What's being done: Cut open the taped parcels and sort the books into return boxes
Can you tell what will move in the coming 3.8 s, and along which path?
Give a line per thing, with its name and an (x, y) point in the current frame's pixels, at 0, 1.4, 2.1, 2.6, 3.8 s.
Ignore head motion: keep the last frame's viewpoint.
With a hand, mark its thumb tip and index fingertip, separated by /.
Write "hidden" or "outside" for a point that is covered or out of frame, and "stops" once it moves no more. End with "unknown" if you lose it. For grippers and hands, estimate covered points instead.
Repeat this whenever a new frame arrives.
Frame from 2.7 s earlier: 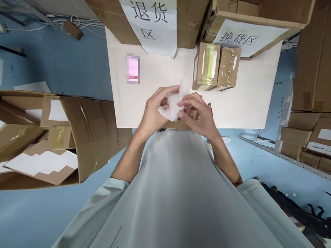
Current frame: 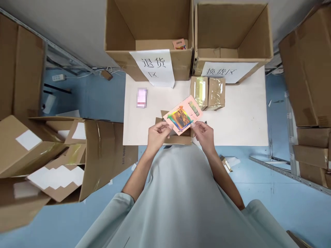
pink illustrated book: (183, 115) (183, 120) (185, 108) (185, 113) (185, 114)
left hand: (175, 125)/(172, 127) (142, 131)/(148, 124) (164, 129)/(169, 125) (165, 115)/(164, 110) (162, 108)/(162, 109)
right hand: (192, 123)/(191, 126) (160, 129)/(167, 125) (162, 120)/(166, 114) (181, 111)/(179, 107) (184, 109)/(184, 108)

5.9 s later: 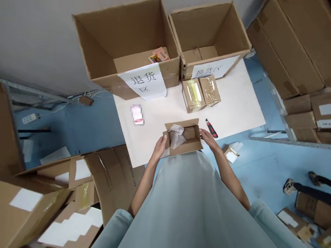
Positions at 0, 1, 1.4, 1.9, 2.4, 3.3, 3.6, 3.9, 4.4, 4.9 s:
white packing paper: (176, 136) (255, 155) hidden hidden hidden hidden hidden hidden hidden hidden
small open cardboard box: (184, 137) (259, 165) (234, 150) hidden hidden hidden hidden hidden hidden hidden
parcel with yellow tape and white labels: (193, 95) (193, 95) (193, 95) (191, 95) (187, 104) (177, 130) (177, 132) (177, 130) (177, 127) (179, 132)
right hand: (198, 129)/(195, 130) (271, 174)/(264, 173) (227, 122)/(224, 120) (191, 89)/(190, 83) (188, 99)/(190, 90) (189, 134)/(191, 127) (188, 127)/(190, 125) (194, 130)/(193, 129) (193, 131)/(193, 128) (195, 128)/(194, 127)

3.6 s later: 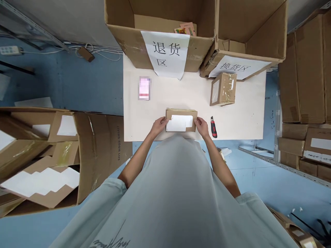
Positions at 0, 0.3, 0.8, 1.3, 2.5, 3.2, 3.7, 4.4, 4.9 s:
parcel with yellow tape and white labels: (181, 120) (180, 118) (183, 115) (183, 121) (182, 119) (192, 119) (186, 120) (172, 119) (184, 119)
left hand: (169, 119)/(168, 118) (169, 128)/(165, 124) (170, 127)/(167, 122) (167, 124)/(166, 122) (168, 121)/(167, 121) (189, 132)/(188, 125) (176, 128)/(174, 125) (155, 126)/(155, 124) (170, 125)/(169, 122)
right hand: (194, 118)/(195, 117) (197, 124)/(196, 123) (197, 124)/(197, 121) (200, 122)/(198, 121) (195, 120)/(195, 120) (205, 126)/(205, 126) (199, 125)/(199, 124) (177, 131)/(175, 125) (195, 121)/(194, 121)

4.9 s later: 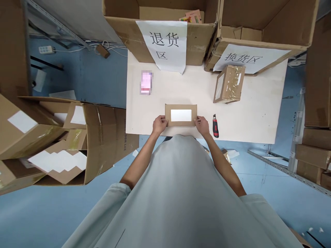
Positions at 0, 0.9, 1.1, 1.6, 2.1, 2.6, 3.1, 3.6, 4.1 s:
parcel with yellow tape and white labels: (181, 115) (182, 115) (184, 111) (186, 114) (188, 113) (188, 113) (183, 114) (175, 117) (168, 119)
brown parcel with shiny tape: (230, 84) (230, 84) (230, 84) (230, 84) (229, 84) (211, 81) stops
red and black utility knife: (215, 126) (215, 126) (215, 126) (215, 126) (215, 126) (215, 126) (211, 123) (194, 122) (159, 120)
left hand: (168, 121)/(167, 117) (171, 111)/(165, 103) (169, 110)/(165, 107) (174, 115)/(173, 105) (224, 106)/(222, 96) (193, 105)/(192, 96) (168, 117)/(167, 113) (164, 119)/(165, 113) (162, 121)/(164, 116)
right hand: (194, 118)/(194, 118) (195, 111)/(196, 109) (200, 112)/(201, 111) (212, 111)/(214, 108) (230, 99)/(232, 95) (210, 107)/(217, 102) (208, 125)/(210, 123) (201, 121)/(200, 120) (174, 122)/(176, 119)

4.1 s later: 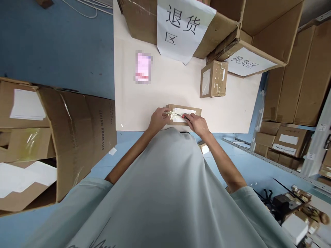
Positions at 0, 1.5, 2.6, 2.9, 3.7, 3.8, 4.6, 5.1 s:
parcel with yellow tape and white labels: (184, 115) (190, 115) (194, 115) (192, 116) (192, 117) (192, 117) (197, 116) (206, 114)
red and black utility knife: (186, 118) (215, 117) (212, 124) (212, 124) (210, 126) (210, 126) (220, 127) (223, 120)
left hand: (169, 117)/(171, 111) (169, 116)/(170, 110) (199, 115)/(197, 109) (199, 116)/(197, 109) (198, 116)/(197, 109) (197, 116)/(196, 109) (198, 123)/(204, 107) (188, 126)/(195, 108)
right hand: (185, 118)/(184, 115) (209, 118)/(204, 117) (203, 125)/(200, 123) (203, 125)/(201, 125) unknown

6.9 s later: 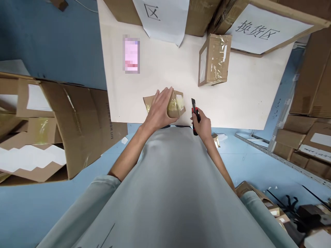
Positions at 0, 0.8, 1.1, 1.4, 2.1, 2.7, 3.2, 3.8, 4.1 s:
parcel with yellow tape and white labels: (165, 105) (166, 107) (167, 108) (168, 107) (164, 108) (159, 110) (177, 106) stops
red and black utility knife: (195, 115) (186, 114) (186, 112) (186, 112) (191, 111) (184, 113) (200, 111) (173, 105) (171, 104)
left hand: (182, 117)/(174, 88) (181, 107)/(184, 101) (181, 106)/(184, 104) (180, 106)/(183, 106) (161, 107)/(164, 99) (146, 114)/(147, 106) (160, 108)/(160, 98) (161, 109)/(163, 101) (161, 109)/(163, 101)
right hand: (194, 114)/(194, 108) (186, 115)/(188, 108) (183, 118)/(185, 108) (188, 122)/(187, 114) (190, 109)/(189, 109) (182, 104)/(182, 108) (198, 110)/(199, 108) (172, 110)/(169, 105) (173, 108)/(168, 103)

